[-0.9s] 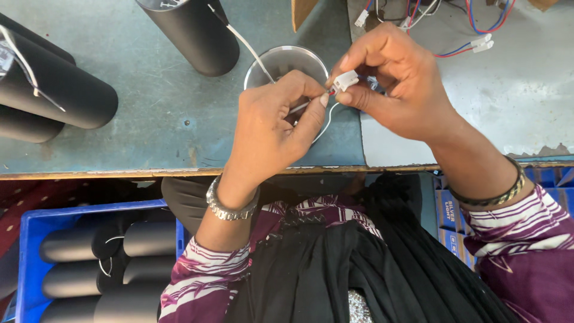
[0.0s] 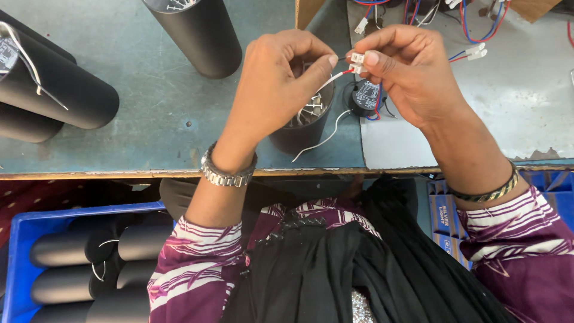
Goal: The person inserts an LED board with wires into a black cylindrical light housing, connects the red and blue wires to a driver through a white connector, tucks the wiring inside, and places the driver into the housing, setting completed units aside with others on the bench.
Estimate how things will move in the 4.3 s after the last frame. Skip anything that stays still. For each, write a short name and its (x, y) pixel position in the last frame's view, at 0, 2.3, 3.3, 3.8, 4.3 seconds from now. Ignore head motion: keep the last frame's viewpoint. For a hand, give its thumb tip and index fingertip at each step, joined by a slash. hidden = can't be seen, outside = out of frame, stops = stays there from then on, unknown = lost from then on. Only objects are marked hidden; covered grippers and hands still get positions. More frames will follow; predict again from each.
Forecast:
round black driver with wires: (366, 98) (386, 88) (379, 112) (416, 75) (356, 65)
left hand: (329, 62)/(327, 58) (333, 91)/(319, 86) (341, 94)/(334, 58) (336, 82)/(319, 72) (286, 97)/(291, 72)
right hand: (370, 59)/(362, 50) (383, 111)/(389, 76) (368, 133)/(373, 92) (396, 100)/(408, 72) (363, 96)/(356, 49)

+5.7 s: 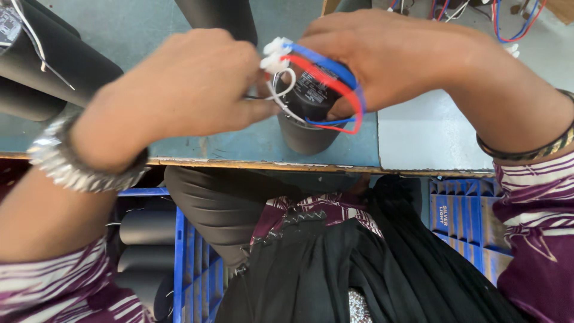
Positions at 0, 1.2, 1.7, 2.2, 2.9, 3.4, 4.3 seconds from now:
round black driver with wires: (314, 92) hidden (318, 105) (319, 99) (313, 103) (311, 101) (301, 90)
left hand: (274, 109)/(254, 95) (211, 119)/(212, 125) (208, 105)/(209, 113) (211, 100)/(210, 105) (205, 69)/(198, 74) (186, 77)/(186, 88) (188, 75)/(191, 87)

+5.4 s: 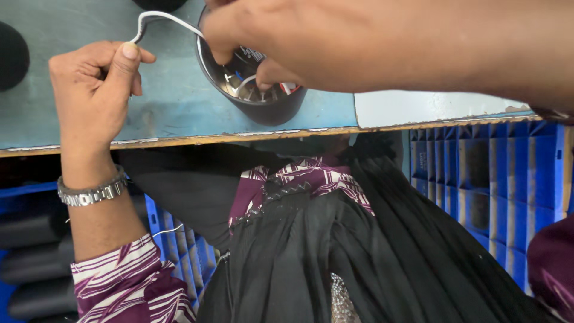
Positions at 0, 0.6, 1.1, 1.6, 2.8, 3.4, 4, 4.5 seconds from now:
black cylindrical light housing: (258, 72) (258, 72) (277, 44) outside stops
round black driver with wires: (251, 58) (256, 43) (261, 28) outside stops
black cylindrical light housing: (161, 4) (161, 4) (161, 4) (161, 4) (233, 83) (242, 55) stops
left hand: (134, 42)/(147, 58) (35, 76)/(78, 93) (320, 99)/(230, 38) (178, 34)/(62, 45) (264, 132)/(171, 73) (182, 141)/(128, 110) (178, 137)/(143, 110) (264, 115)/(257, 92)
right hand: (263, 84)/(241, 49) (252, 80)/(237, 81) (291, 61)/(280, 37) (298, 70)/(279, 14) (433, 58)/(447, 34) (488, 122)/(552, 120) (489, 35)/(495, 34) (350, 67)/(349, 28)

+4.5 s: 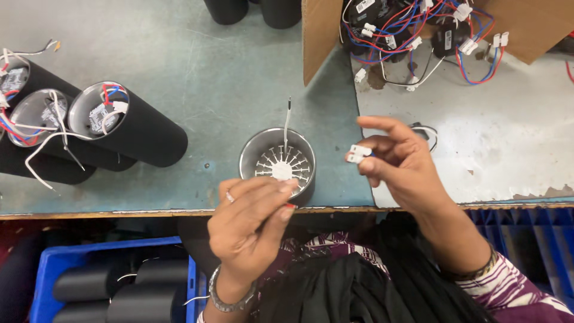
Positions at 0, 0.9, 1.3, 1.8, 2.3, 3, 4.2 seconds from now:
round black driver with wires: (418, 137) (418, 137) (418, 137) (418, 137) (418, 137) (418, 137) (392, 159)
left hand: (294, 202)/(289, 185) (324, 198)/(320, 199) (326, 200)/(324, 196) (308, 121)/(313, 106) (326, 158)/(326, 153) (330, 163)/(327, 160) (284, 171)/(279, 154)
right hand: (366, 163)/(363, 135) (347, 197)/(343, 181) (340, 196)/(347, 181) (351, 159)/(354, 145) (358, 153)/(358, 141) (348, 159)/(358, 147) (419, 164)/(395, 129)

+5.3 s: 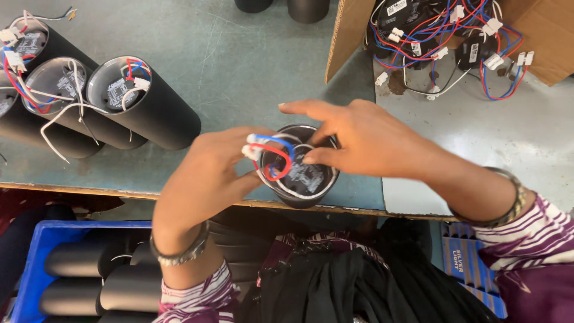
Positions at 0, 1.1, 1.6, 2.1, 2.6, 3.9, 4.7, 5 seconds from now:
left hand: (268, 175)/(278, 141) (265, 159)/(266, 113) (289, 174)/(267, 146) (238, 127)/(260, 104) (274, 128)/(276, 105) (291, 178)/(272, 157) (270, 173)/(263, 175) (294, 213)/(284, 188)
right hand: (305, 158)/(281, 103) (333, 196)/(316, 166) (347, 199)/(342, 192) (334, 208)/(333, 204) (362, 127)/(359, 109) (296, 141)/(292, 130) (295, 155)/(293, 150) (293, 154)/(288, 151)

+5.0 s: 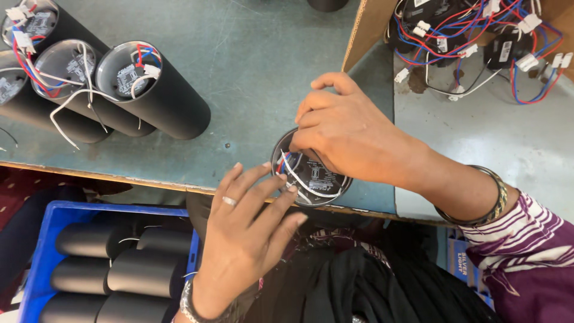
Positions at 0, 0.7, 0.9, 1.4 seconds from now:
left hand: (302, 214)/(293, 189) (312, 216)/(303, 204) (327, 211)/(312, 187) (338, 197)/(272, 170)
right hand: (304, 152)/(299, 149) (319, 147)/(315, 154) (328, 151)/(308, 149) (325, 198)/(329, 170)

